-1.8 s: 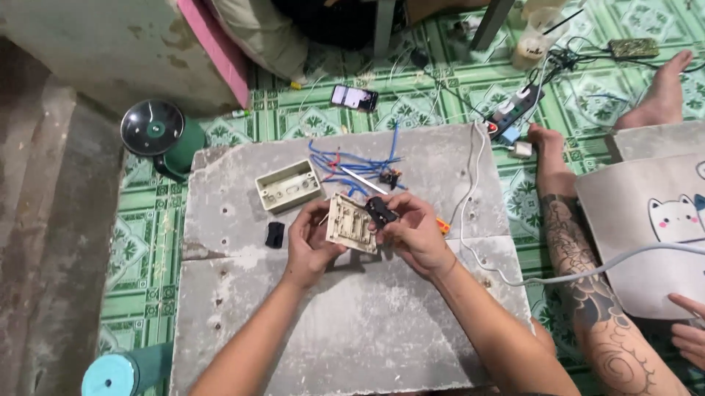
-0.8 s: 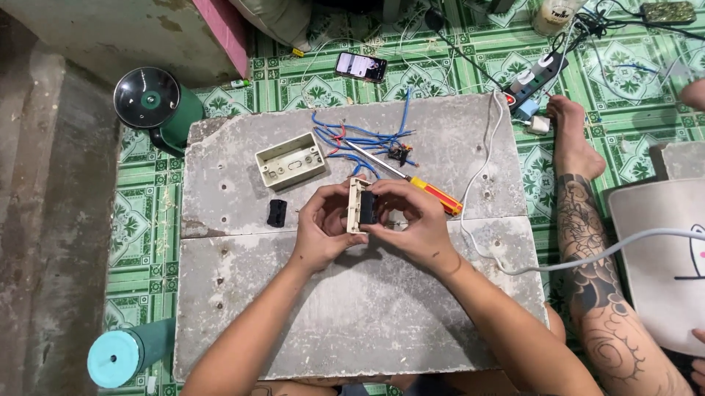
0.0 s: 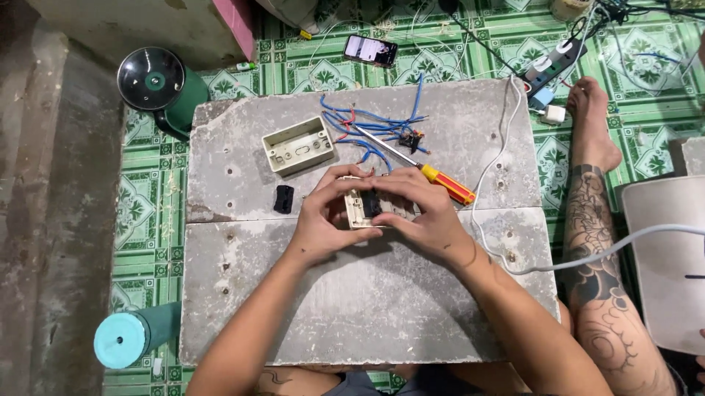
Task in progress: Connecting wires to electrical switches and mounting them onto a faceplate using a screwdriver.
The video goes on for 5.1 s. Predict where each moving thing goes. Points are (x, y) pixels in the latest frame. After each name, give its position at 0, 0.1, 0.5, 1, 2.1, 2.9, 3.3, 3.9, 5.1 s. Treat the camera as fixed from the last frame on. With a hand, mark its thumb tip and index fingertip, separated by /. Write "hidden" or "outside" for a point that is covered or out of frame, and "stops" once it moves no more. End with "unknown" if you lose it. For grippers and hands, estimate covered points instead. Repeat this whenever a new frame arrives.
cream switch faceplate: (363, 208) (364, 208) (360, 208) (356, 247) (366, 251) (381, 222) (378, 222) (377, 222) (372, 220)
black switch module: (371, 204) (370, 203) (363, 205) (346, 245) (354, 250) (369, 219) stops
left hand: (382, 232)/(369, 182) (380, 231)/(370, 184) (382, 234)/(367, 174) (362, 270)/(348, 226) (362, 268)/(360, 234) (376, 232)/(374, 203) (371, 234)/(370, 197) (366, 235)/(368, 202) (363, 236)/(365, 202)
right hand: (368, 218)/(368, 184) (373, 212)/(368, 185) (368, 220)/(370, 189) (352, 258)/(348, 230) (367, 200)/(368, 195) (381, 205)/(375, 200) (376, 209)/(368, 204) (377, 207)/(371, 203) (373, 236)/(372, 231)

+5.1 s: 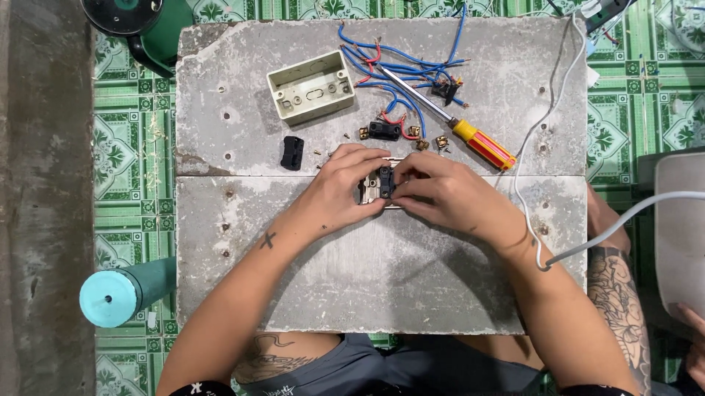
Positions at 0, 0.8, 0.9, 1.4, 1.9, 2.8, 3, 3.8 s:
cream switch faceplate: (394, 184) (403, 182) (403, 182) (399, 184) (405, 196) stops
black switch module: (386, 181) (387, 181) (388, 181) (386, 182) (390, 195) stops
left hand: (384, 201)/(388, 161) (385, 199)/(390, 161) (385, 200)/(390, 162) (387, 200)/(390, 162) (390, 217)/(394, 178) (393, 220)/(396, 180) stops
right hand: (397, 202)/(396, 197) (458, 132)/(450, 116) (443, 140)/(439, 125) (400, 198)/(398, 193) (429, 139)/(427, 135) (452, 152)/(447, 139) (447, 154)/(443, 139) (465, 152)/(460, 158)

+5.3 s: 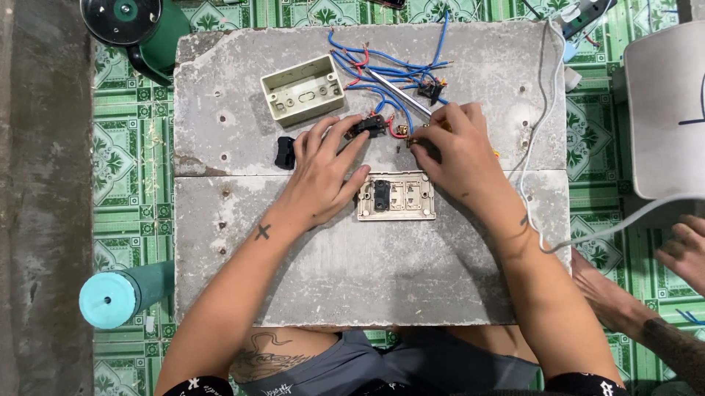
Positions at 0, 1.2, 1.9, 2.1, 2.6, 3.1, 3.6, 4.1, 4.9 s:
red and yellow screwdriver: (430, 113) (440, 122) (385, 156) (448, 125) (428, 135) (408, 156) (405, 158) (395, 168) (511, 62)
left hand: (367, 167)/(366, 137) (349, 154)/(352, 116) (324, 145)/(345, 150) (280, 139)/(308, 144) (352, 158)/(360, 143) (357, 161)/(367, 148) (356, 161)/(365, 152) (374, 169)/(380, 160) (410, 161)/(402, 153)
right hand: (416, 147)/(416, 137) (446, 134)/(452, 121) (395, 166)/(392, 140) (432, 132)/(433, 105) (427, 144)/(407, 126) (406, 161)/(394, 139) (406, 163)/(399, 146) (399, 166)/(393, 160) (581, 63)/(580, 60)

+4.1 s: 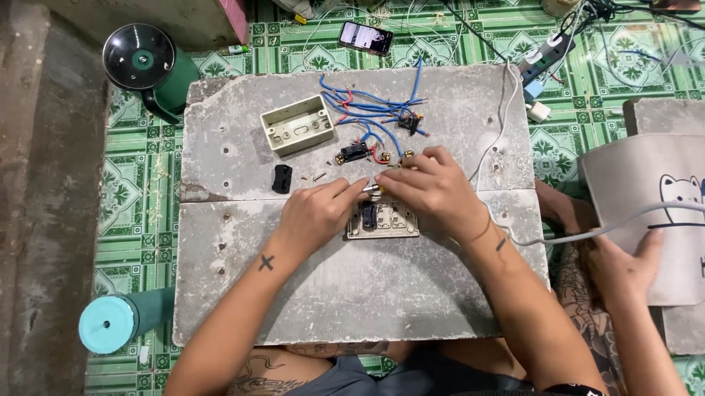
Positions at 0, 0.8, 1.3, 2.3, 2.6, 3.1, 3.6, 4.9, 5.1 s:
red and yellow screwdriver: (376, 188) (471, 98) (431, 127) (413, 149) (413, 149) (413, 149) (413, 149) (421, 141) (438, 136)
left hand: (360, 191)/(366, 184) (394, 185)/(387, 178) (391, 169)/(379, 178) (384, 178)/(391, 170) (377, 237)/(380, 194) (366, 232)/(367, 202) stops
right hand: (381, 187)/(375, 182) (528, 98)/(531, 96) (451, 123)/(471, 111) (394, 178)/(395, 179) (393, 171)/(384, 174) (376, 193)/(367, 190) (380, 207)/(374, 201) (460, 148)/(453, 129) (475, 139)/(491, 122)

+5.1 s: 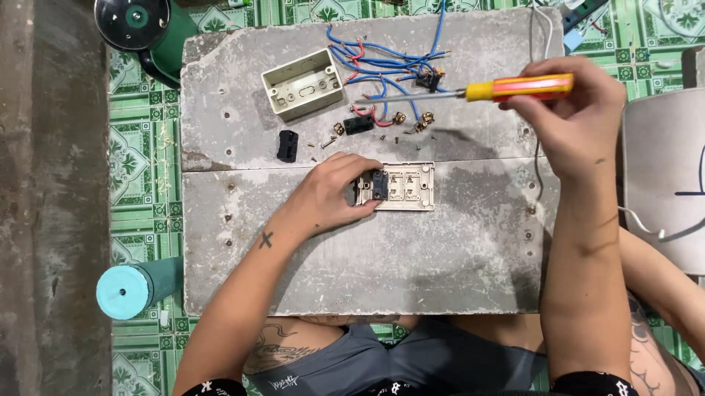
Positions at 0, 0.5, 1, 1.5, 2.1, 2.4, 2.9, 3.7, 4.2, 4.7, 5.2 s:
red and yellow screwdriver: (463, 93) (516, 112) (485, 123) (485, 129) (408, 138) (369, 123) (390, 123) (392, 138) (400, 119) (406, 122) (401, 130)
left hand: (379, 203)/(381, 170) (377, 203)/(384, 156) (378, 202)/(388, 165) (377, 201)/(388, 167) (377, 204)/(386, 168) (378, 203)/(381, 171) (379, 202)/(384, 168) stops
right hand: (507, 96)/(527, 75) (586, 92)/(589, 63) (536, 102)/(539, 76) (531, 120)/(540, 69) (393, 142)/(394, 101) (359, 108)/(332, 86) (379, 121)/(363, 69) (401, 132)/(365, 95) (372, 125)/(368, 55) (375, 132)/(370, 70) (376, 141)/(362, 82)

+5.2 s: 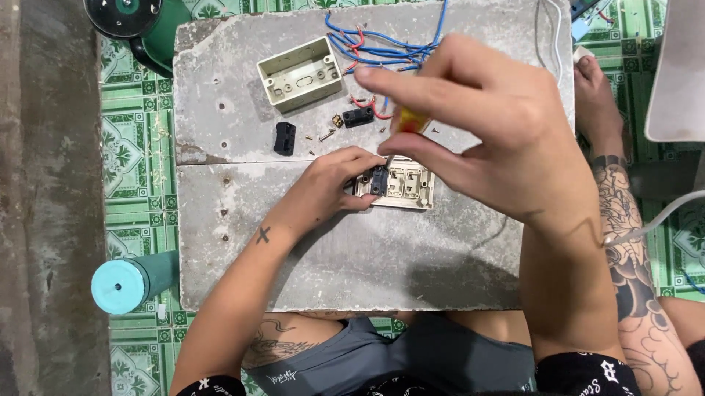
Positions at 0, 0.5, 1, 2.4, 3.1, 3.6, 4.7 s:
red and yellow screwdriver: (407, 124) (407, 116) (401, 124) (396, 122) (398, 112) (408, 108) (400, 106)
right hand: (379, 135)/(365, 72) (379, 116)/(377, 47) (400, 116)/(365, 59) (361, 129)/(352, 94) (361, 113)/(355, 64) (413, 101)/(368, 44) (407, 97)/(363, 50)

